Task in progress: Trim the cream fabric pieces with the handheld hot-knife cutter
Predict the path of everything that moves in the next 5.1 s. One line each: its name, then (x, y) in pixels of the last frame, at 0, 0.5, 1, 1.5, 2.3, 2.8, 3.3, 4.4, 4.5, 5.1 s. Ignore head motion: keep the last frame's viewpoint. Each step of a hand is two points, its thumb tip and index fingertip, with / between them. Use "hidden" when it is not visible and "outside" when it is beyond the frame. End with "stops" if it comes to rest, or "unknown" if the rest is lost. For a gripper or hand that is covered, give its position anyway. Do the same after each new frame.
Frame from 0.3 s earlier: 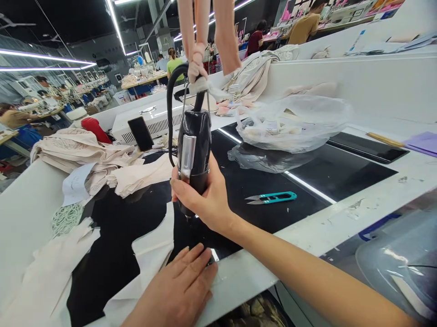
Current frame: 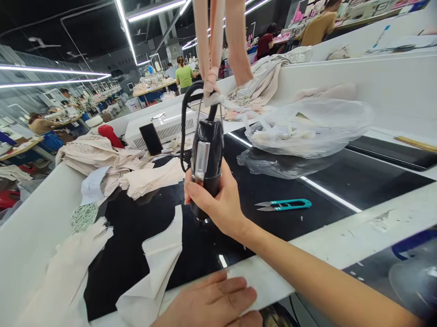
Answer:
black handheld hot-knife cutter: (206, 167) (200, 169) (199, 181) (221, 190) (199, 160) (185, 160) (184, 164) (193, 169) (189, 171) (192, 173)
cream fabric piece: (159, 263) (160, 248) (155, 251) (157, 249) (145, 246) (142, 248) (143, 248) (152, 248) stops
left hand: (252, 322)/(254, 314) (166, 263)/(174, 249) (151, 241)/(168, 234) (165, 230)/(176, 227) (164, 233)/(177, 228) (166, 235)/(178, 229) (166, 234)/(177, 228) (172, 243)/(183, 241) (171, 244)/(183, 241) (165, 246)/(183, 242)
right hand: (181, 182)/(197, 173) (174, 183)/(191, 175) (168, 195)/(183, 185) (189, 211)/(199, 200) (161, 177)/(174, 163) (151, 176)/(163, 164) (152, 179)/(162, 169) (156, 187)/(170, 172) (154, 189)/(170, 174) (157, 191)/(172, 178)

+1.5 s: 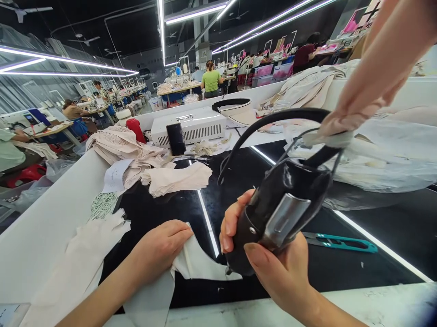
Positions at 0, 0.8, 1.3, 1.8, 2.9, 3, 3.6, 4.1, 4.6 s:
black handheld hot-knife cutter: (277, 214) (211, 169) (188, 169) (186, 172) (202, 181) (197, 183) (204, 186) (208, 198) (277, 209)
cream fabric piece: (182, 262) (172, 256) (167, 256) (169, 257) (179, 261) (179, 261) (181, 260) (182, 262) (174, 252)
left hand: (182, 237)/(194, 237) (181, 241)/(195, 238) (183, 243)/(196, 239) (183, 242)/(195, 238) (188, 253)/(201, 255) (188, 254)/(201, 254) (181, 255)/(201, 255) (174, 256)/(199, 258) (202, 271)/(213, 267)
right hand: (244, 234)/(248, 220) (206, 184)/(216, 170) (189, 180)/(199, 169) (188, 183)/(198, 174) (196, 194)/(209, 179) (194, 196)/(208, 182) (195, 198)/(210, 186) (198, 203)/(210, 192) (240, 223)/(248, 204)

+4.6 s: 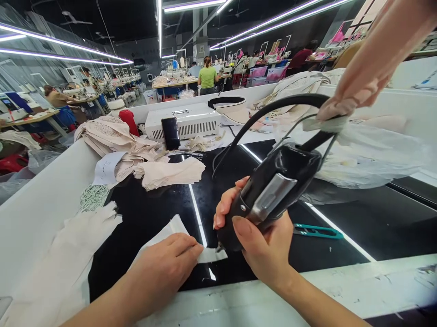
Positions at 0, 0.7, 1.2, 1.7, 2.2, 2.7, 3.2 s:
black handheld hot-knife cutter: (268, 193) (255, 192) (240, 192) (224, 191) (245, 158) (344, 145) (344, 145)
cream fabric piece: (167, 240) (168, 241) (167, 239) (165, 238) (186, 254) (177, 243) (177, 180)
left hand: (192, 258)/(202, 255) (188, 263)/(201, 259) (184, 261)/(202, 257) (186, 261)/(202, 256) (192, 238)/(192, 238) (186, 199)/(188, 203) (154, 160)/(154, 160)
right hand: (231, 211)/(239, 195) (208, 204)/(228, 195) (200, 202)/(217, 195) (192, 199)/(208, 193) (218, 183)/(227, 167) (190, 235)/(182, 229) (192, 176)/(187, 178)

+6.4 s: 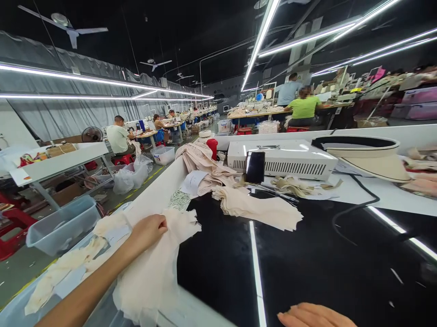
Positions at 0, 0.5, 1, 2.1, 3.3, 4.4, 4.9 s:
cream fabric piece: (154, 259) (162, 243) (162, 238) (235, 288) (234, 276) (255, 273) (255, 271)
left hand: (167, 228)/(163, 230) (165, 230)/(159, 235) (174, 210)/(165, 210) (252, 262)/(236, 278) (248, 244)/(236, 257) (260, 307)/(274, 298) (263, 307)/(276, 297)

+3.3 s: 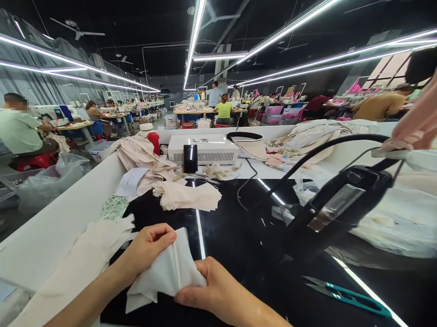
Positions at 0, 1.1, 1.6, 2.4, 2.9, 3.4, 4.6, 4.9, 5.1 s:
black handheld hot-knife cutter: (335, 209) (335, 209) (335, 209) (326, 207) (297, 229) (285, 235) (278, 230) (275, 227) (274, 227)
cream fabric piece: (167, 271) (189, 254) (188, 252) (190, 252) (188, 252) stops
left hand: (179, 233)/(172, 248) (192, 282)/(201, 270) (194, 282)/(202, 268) (197, 280)/(205, 266) (207, 294)/(209, 282) (217, 285)/(215, 288) (205, 284)/(217, 288) (203, 282)/(215, 282) (203, 282)/(214, 282)
right hand: (173, 305)/(193, 297) (221, 230)/(202, 225) unknown

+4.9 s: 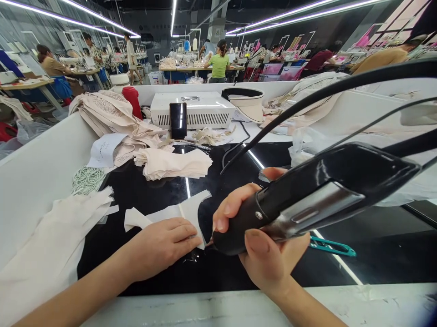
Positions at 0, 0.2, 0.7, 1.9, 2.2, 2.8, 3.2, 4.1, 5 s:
black handheld hot-knife cutter: (307, 198) (307, 199) (305, 198) (293, 190) (296, 190) (290, 193) (286, 204) (271, 155) (261, 156)
cream fabric piece: (174, 216) (175, 217) (174, 216) (173, 217) (173, 217) (173, 217) (178, 220) (176, 245) (176, 246)
left hand: (192, 244)/(203, 241) (191, 244)/(203, 242) (190, 244)/(202, 242) (189, 244)/(200, 242) (188, 242)/(199, 242) (190, 245)/(201, 241) (187, 243)/(200, 242) (208, 224)/(209, 212) (206, 224)/(207, 214)
right hand: (246, 229)/(271, 174) (243, 228)/(269, 175) (244, 223)/(267, 171) (236, 209)/(259, 194) (238, 211)/(257, 194) (236, 214)/(259, 172) (230, 229)/(260, 187) (237, 159)/(261, 150) (232, 160)/(253, 152)

